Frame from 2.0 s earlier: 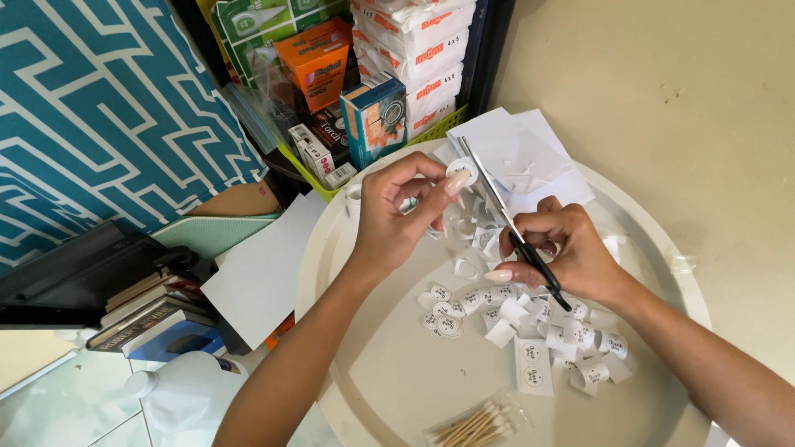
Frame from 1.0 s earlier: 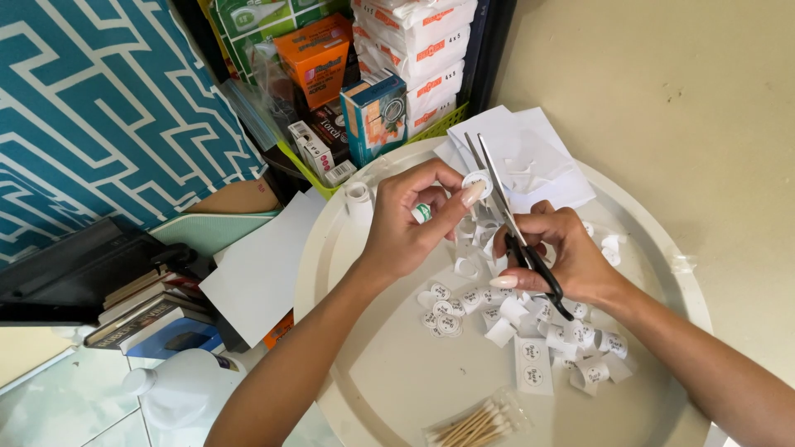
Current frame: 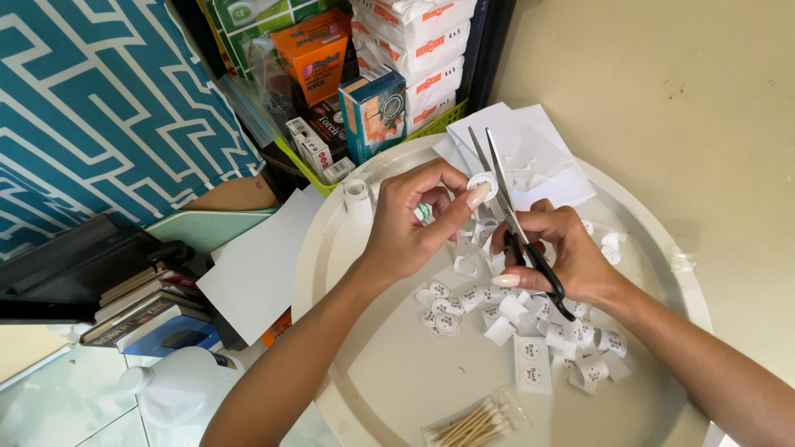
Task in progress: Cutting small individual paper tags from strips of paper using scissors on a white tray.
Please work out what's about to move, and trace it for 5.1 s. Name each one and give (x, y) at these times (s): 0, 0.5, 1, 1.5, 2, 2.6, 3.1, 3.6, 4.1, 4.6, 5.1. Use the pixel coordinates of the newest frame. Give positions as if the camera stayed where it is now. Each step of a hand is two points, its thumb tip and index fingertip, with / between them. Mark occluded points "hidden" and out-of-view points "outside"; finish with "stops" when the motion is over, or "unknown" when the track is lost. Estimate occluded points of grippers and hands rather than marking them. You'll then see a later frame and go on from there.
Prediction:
black-handled scissors: (514, 226) (515, 225) (515, 226) (515, 226) (515, 226) (512, 227) (512, 227) (511, 228) (509, 226) (513, 200) (527, 194)
round white printed paper tag: (482, 187) (481, 186) (479, 185) (477, 184) (476, 183) (471, 182) (470, 181) (466, 180) (465, 179) (449, 325) (453, 324)
left hand: (476, 201)/(472, 207) (473, 201)/(470, 204) (472, 199)/(469, 199) (469, 197)/(467, 198) (467, 193)/(465, 196) (461, 189)/(461, 192) (459, 185)/(459, 189) (452, 181)/(453, 184) (452, 178)/(453, 180) (446, 320)/(459, 316) (461, 243)/(460, 243)
right hand: (495, 289)/(494, 260) (499, 286)/(501, 259) (499, 284)/(500, 259) (497, 284)/(500, 260) (495, 280)/(502, 260) (496, 282)/(504, 261) (494, 281)/(504, 260) (496, 278)/(508, 261) (492, 275)/(505, 260) (495, 233)/(518, 246) (532, 204)/(518, 246)

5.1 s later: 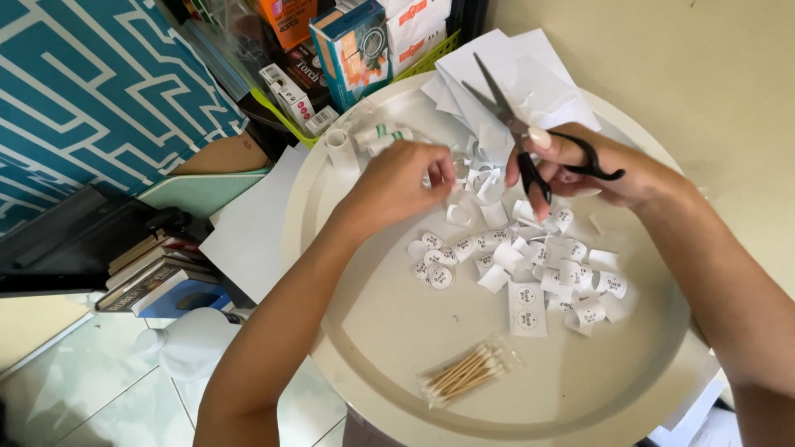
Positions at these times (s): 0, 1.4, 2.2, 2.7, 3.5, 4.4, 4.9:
black-handled scissors: (519, 129) (550, 97) (578, 48) (631, 4) outside outside (532, 86)
square white thank-you paper tag: (493, 215) (500, 217) (524, 174) (535, 75) (541, 62) (538, 47) (502, 15)
left hand: (451, 188)/(450, 189) (478, 217)/(486, 212) (509, 179)/(510, 171) (509, 99)/(515, 84) (516, 86)/(519, 75) (522, 73)/(518, 78) (487, 38)/(488, 49)
right hand: (524, 140)/(511, 188) (517, 131)/(520, 138) (534, 79)/(531, 81) (575, 47)/(564, 38) (545, 58)/(584, 10) (572, 44)/(594, 15) (490, 167)/(478, 126)

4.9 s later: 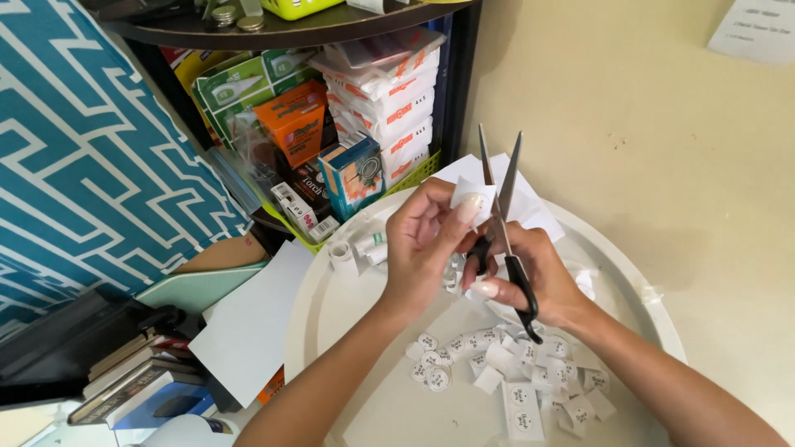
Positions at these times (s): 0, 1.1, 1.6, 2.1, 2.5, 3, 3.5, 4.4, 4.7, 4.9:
black-handled scissors: (501, 231) (500, 244) stops
left hand: (464, 204)/(466, 209) (486, 218)/(480, 223) (490, 222)/(479, 228) (484, 223)/(474, 226) (480, 222)/(465, 231) (480, 221)/(472, 227) (482, 224)/(472, 230) (478, 221)/(471, 226) stops
right hand: (475, 295)/(462, 257) (471, 308)/(473, 279) (468, 311)/(479, 281) (471, 309)/(480, 279) (478, 308)/(479, 271) (480, 312)/(478, 270) (478, 311)/(478, 270) (480, 314)/(481, 276) stops

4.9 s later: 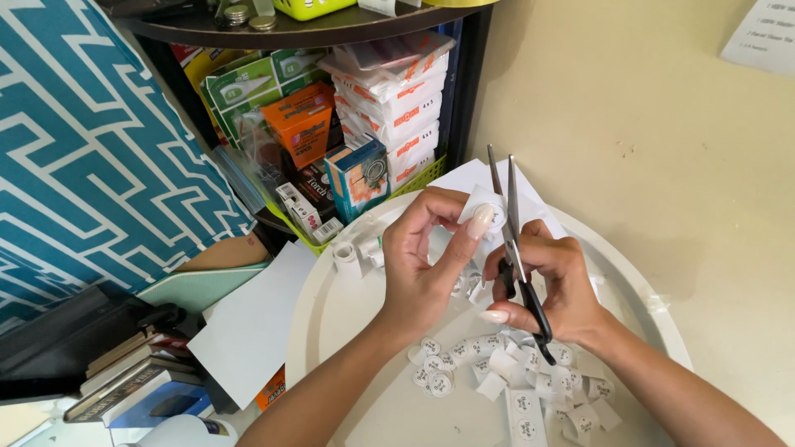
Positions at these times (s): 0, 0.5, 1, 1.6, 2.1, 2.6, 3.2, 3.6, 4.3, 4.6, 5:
square white thank-you paper tag: (484, 212) (485, 213) (482, 213) (478, 213) (476, 213) (473, 211) (467, 210) (464, 208) (476, 202) (466, 209) (479, 216)
left hand: (484, 222)/(475, 227) (482, 225)/(474, 229) (484, 222)/(473, 228) (477, 221)/(469, 226) (470, 221)/(465, 226) (468, 219)/(463, 225) (462, 216)/(457, 219) (458, 214)/(457, 218) (457, 218)/(457, 219) (461, 222)/(458, 238) (475, 225)/(470, 246)

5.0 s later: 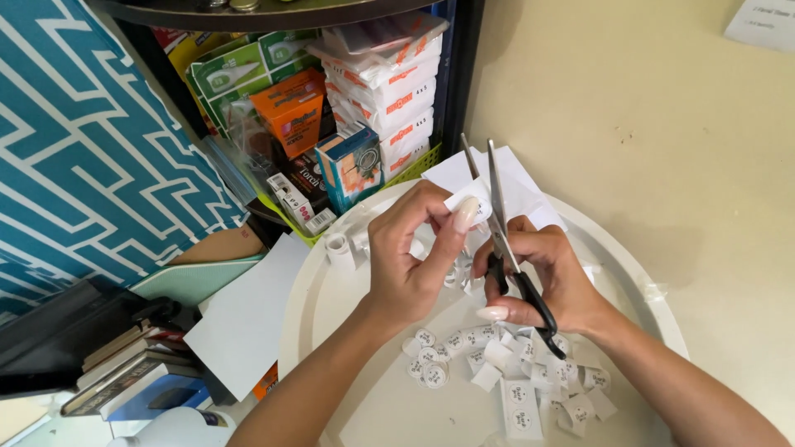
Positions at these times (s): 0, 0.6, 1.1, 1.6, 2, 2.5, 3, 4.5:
square white thank-you paper tag: (470, 204) (466, 205) (461, 211) (456, 213) (453, 214) (460, 200) (466, 206) (465, 206)
left hand: (465, 213)/(460, 235) (458, 216)/(453, 235) (447, 215)/(446, 240) (444, 215)/(445, 243) (438, 215)/(437, 242) (454, 213)/(455, 235) (459, 218)/(457, 240) (463, 218)/(456, 239)

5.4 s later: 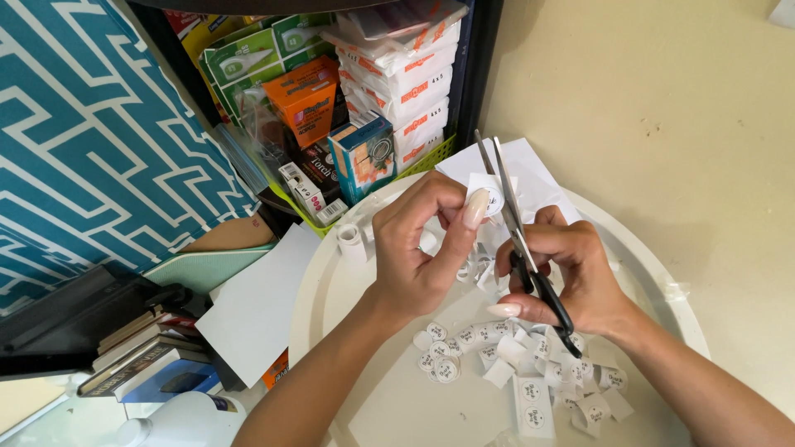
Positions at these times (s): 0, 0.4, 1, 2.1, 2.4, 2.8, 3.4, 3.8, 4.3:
left hand: (477, 205)/(471, 228) (470, 204)/(471, 225) (467, 202)/(470, 222) (488, 215)/(480, 233) (489, 217)/(482, 231) (486, 218)/(477, 232) (478, 220)/(473, 231) (473, 220)/(468, 231) (470, 217)/(463, 229)
right hand: (495, 312)/(498, 279) (494, 311)/(498, 280) (493, 311)/(498, 280) (499, 322)/(495, 282) (500, 324)/(496, 282) (501, 324)/(499, 284) (501, 329)/(496, 289) (499, 326)/(498, 291) (492, 323)/(498, 291)

